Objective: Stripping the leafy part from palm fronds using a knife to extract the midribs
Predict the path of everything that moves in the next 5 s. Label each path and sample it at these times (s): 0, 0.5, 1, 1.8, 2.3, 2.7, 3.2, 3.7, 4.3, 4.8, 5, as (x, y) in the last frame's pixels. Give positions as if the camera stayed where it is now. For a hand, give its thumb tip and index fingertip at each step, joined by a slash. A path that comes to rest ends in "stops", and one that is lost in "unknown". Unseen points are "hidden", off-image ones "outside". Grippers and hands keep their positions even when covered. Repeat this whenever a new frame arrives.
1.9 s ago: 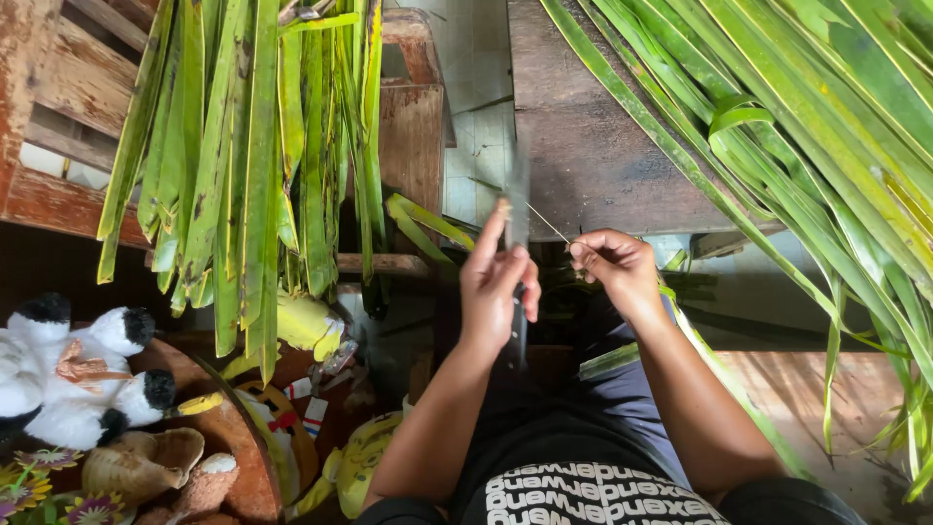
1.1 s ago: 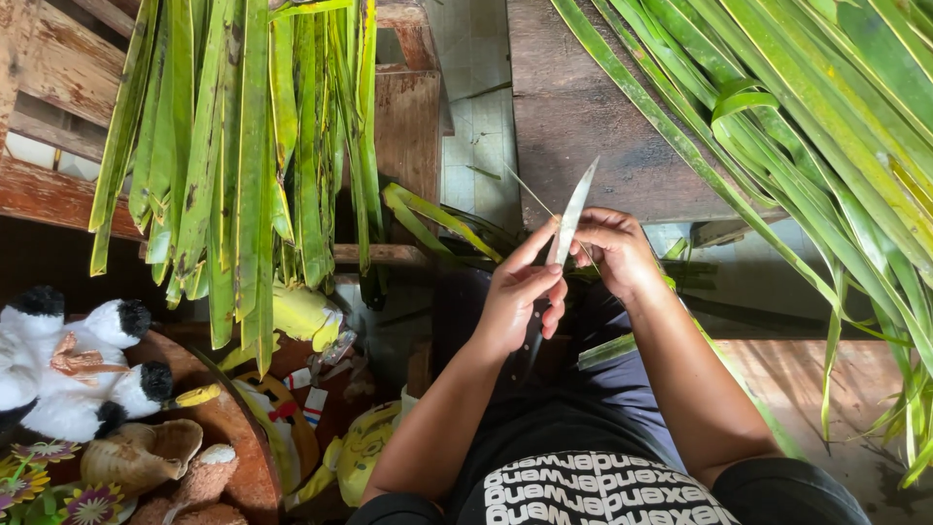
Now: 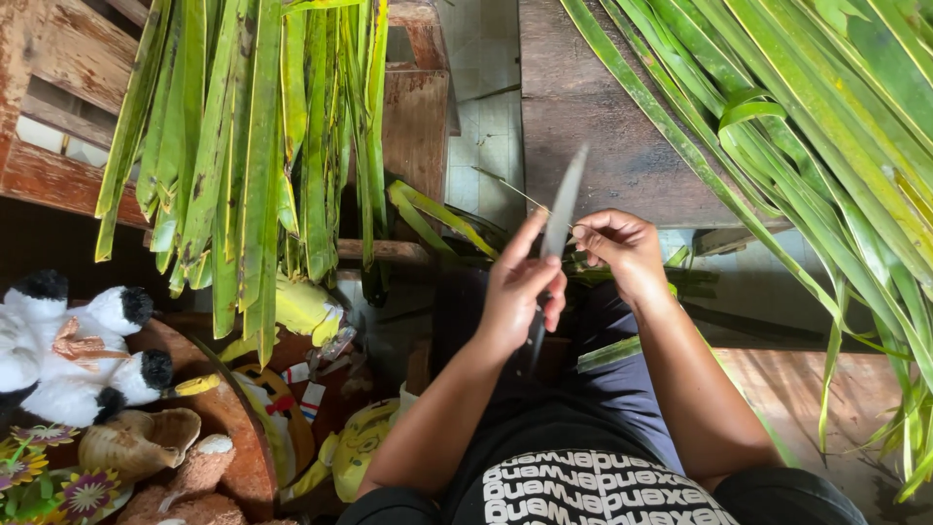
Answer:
black-handled knife: (551, 254) (544, 251) (560, 264) (543, 252) (565, 271) (545, 257) (566, 273) (558, 265) (523, 246) (540, 253) (568, 272)
thin palm leaf midrib: (542, 209) (565, 228) (550, 224) (562, 232) (552, 226) (565, 236) (561, 228) (555, 223) (564, 234) (564, 236) (555, 229)
left hand: (557, 259)/(541, 207) (547, 259)/(534, 209) (562, 272)/(552, 221) (542, 261)/(531, 214) (566, 279)/(559, 228) (546, 264)/(534, 215) (568, 284)/(564, 230) (557, 274)/(556, 223) (525, 253)/(503, 203) (540, 261)/(528, 211) (570, 282)/(563, 229)
right hand: (577, 236)/(578, 230) (575, 241)/(576, 233) (574, 245)/(576, 234) (572, 249)/(572, 239) stops

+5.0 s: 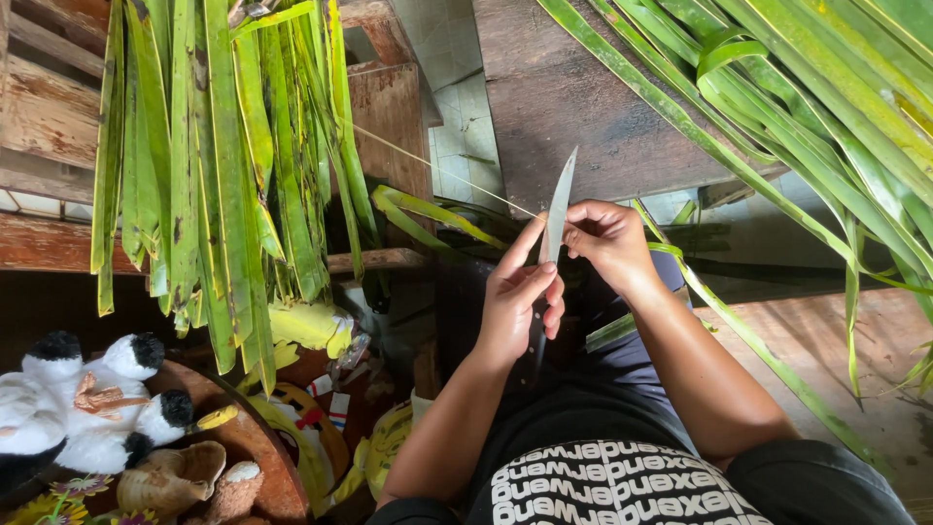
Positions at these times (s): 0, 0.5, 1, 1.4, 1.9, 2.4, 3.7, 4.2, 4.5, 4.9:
black-handled knife: (548, 257) (529, 247) (477, 235) (548, 256) (503, 237) (507, 238) (538, 251) (550, 261) (551, 261) (521, 239)
thin palm leaf midrib: (532, 214) (517, 207) (537, 213) (531, 210) (538, 216) (540, 218) (526, 199) (539, 215) (541, 213) (551, 223)
left hand: (551, 267)/(538, 213) (531, 255)/(516, 206) (481, 238)/(445, 196) (551, 265)/(535, 211) (503, 241)/(480, 197) (510, 246)/(489, 198) (542, 259)/(525, 204) (548, 275)/(553, 219) (550, 275)/(554, 221) (518, 247)/(511, 198)
right hand: (560, 235)/(557, 223) (559, 232)/(554, 223) (558, 231)/(555, 222) (559, 233)/(555, 220) (558, 232)/(554, 225) (558, 232)/(555, 227) (558, 223)/(554, 223) (576, 229)/(572, 234) (577, 230)/(575, 239) (573, 230)/(568, 234)

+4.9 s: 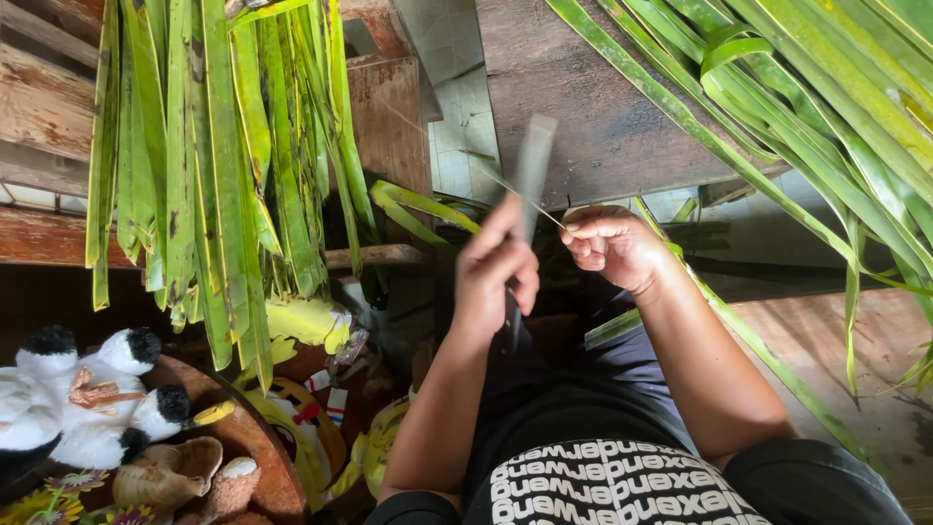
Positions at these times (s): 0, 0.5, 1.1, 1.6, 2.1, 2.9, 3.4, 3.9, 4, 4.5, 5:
black-handled knife: (522, 235) (535, 241) (554, 246) (540, 240) (498, 226) (549, 237) (552, 245) (552, 246) (549, 246) (498, 229) (548, 244)
thin palm leaf midrib: (551, 219) (524, 200) (537, 199) (527, 199) (553, 206) (538, 201) (540, 203) (539, 208) (534, 206) (541, 210) (531, 207)
left hand: (519, 243)/(511, 194) (538, 251)/(531, 200) (560, 255)/(549, 201) (544, 245)/(531, 196) (501, 231)/(465, 188) (551, 246)/(538, 200) (555, 254)/(545, 206) (557, 255)/(531, 204) (551, 254)/(535, 206) (501, 234)/(470, 194) (551, 250)/(527, 202)

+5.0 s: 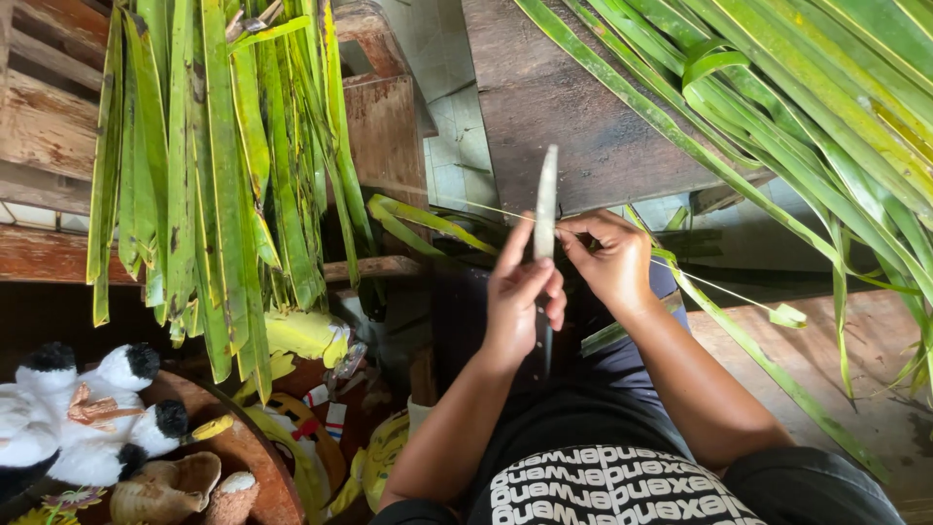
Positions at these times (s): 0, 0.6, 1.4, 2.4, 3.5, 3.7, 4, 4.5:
black-handled knife: (544, 254) (527, 247) (526, 249) (502, 235) (508, 240) (546, 258) (545, 258) (539, 253)
thin palm leaf midrib: (526, 217) (540, 219) (540, 220) (477, 200) stops
left hand: (548, 260)/(523, 213) (527, 254)/(511, 211) (529, 256)/(501, 213) (504, 239)/(482, 200) (511, 244)/(490, 204) (550, 264)/(536, 218) (549, 263)/(537, 220) (543, 258)/(528, 217)

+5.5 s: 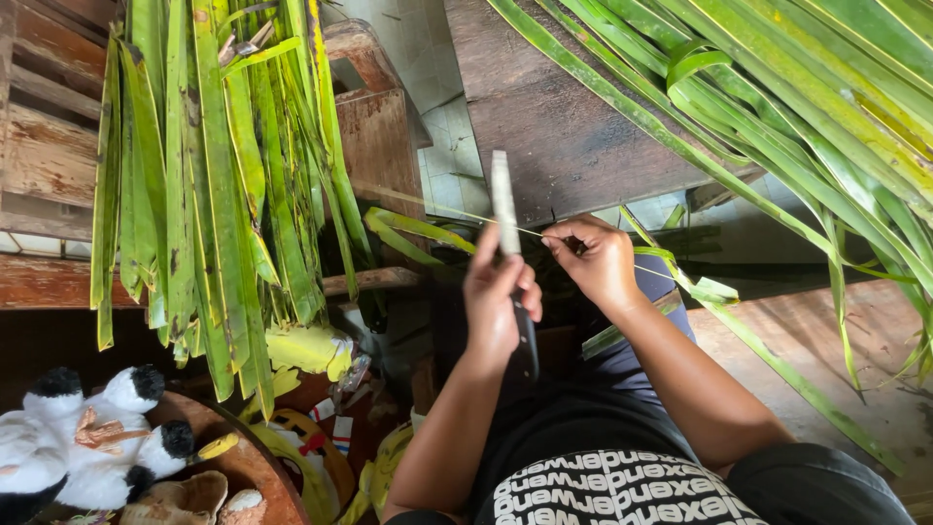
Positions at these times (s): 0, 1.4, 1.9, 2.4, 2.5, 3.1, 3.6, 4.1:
black-handled knife: (512, 254) (511, 254) (529, 263) (502, 256) (532, 267) (512, 257) (529, 264) (532, 267)
thin palm leaf midrib: (459, 213) (399, 187) (398, 196) (395, 197) (390, 191) (389, 189) (373, 180) (392, 168)
left hand: (514, 257)/(493, 219) (516, 258)/(494, 221) (532, 269)/(514, 230) (504, 260)/(479, 222) (537, 272)/(517, 231) (516, 264)/(497, 227) (535, 269)/(519, 232) (535, 270)/(522, 230)

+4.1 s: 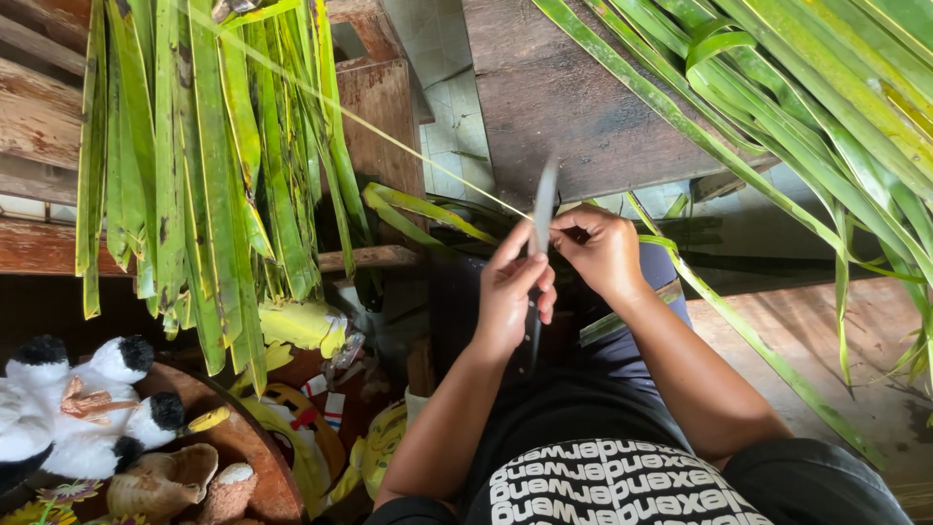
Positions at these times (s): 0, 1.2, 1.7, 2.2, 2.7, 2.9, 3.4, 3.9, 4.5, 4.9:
black-handled knife: (538, 252) (514, 250) (509, 244) (489, 236) (509, 248) (510, 247) (494, 235) (497, 243) (491, 239) (486, 239)
thin palm leaf midrib: (397, 143) (685, 100) (694, 263) (689, 267) (631, 313) (630, 311) (656, 332) (661, 326) (680, 337) (684, 326)
left hand: (541, 255)/(529, 213) (516, 258)/(503, 219) (508, 247)/(503, 219) (489, 241)/(479, 211) (510, 251)/(502, 214) (512, 251)/(506, 214) (493, 235)/(497, 226) (499, 238)/(504, 234) (490, 237)/(451, 199) (485, 237)/(465, 205)
right hand: (554, 237)/(552, 227) (555, 209)/(564, 206) (539, 232)/(537, 223) (531, 240)/(533, 244) (523, 238)/(510, 233) (526, 238)/(511, 231) (520, 241)/(508, 239) (526, 236)/(516, 243) (525, 238)/(519, 245) (525, 236)/(516, 235)

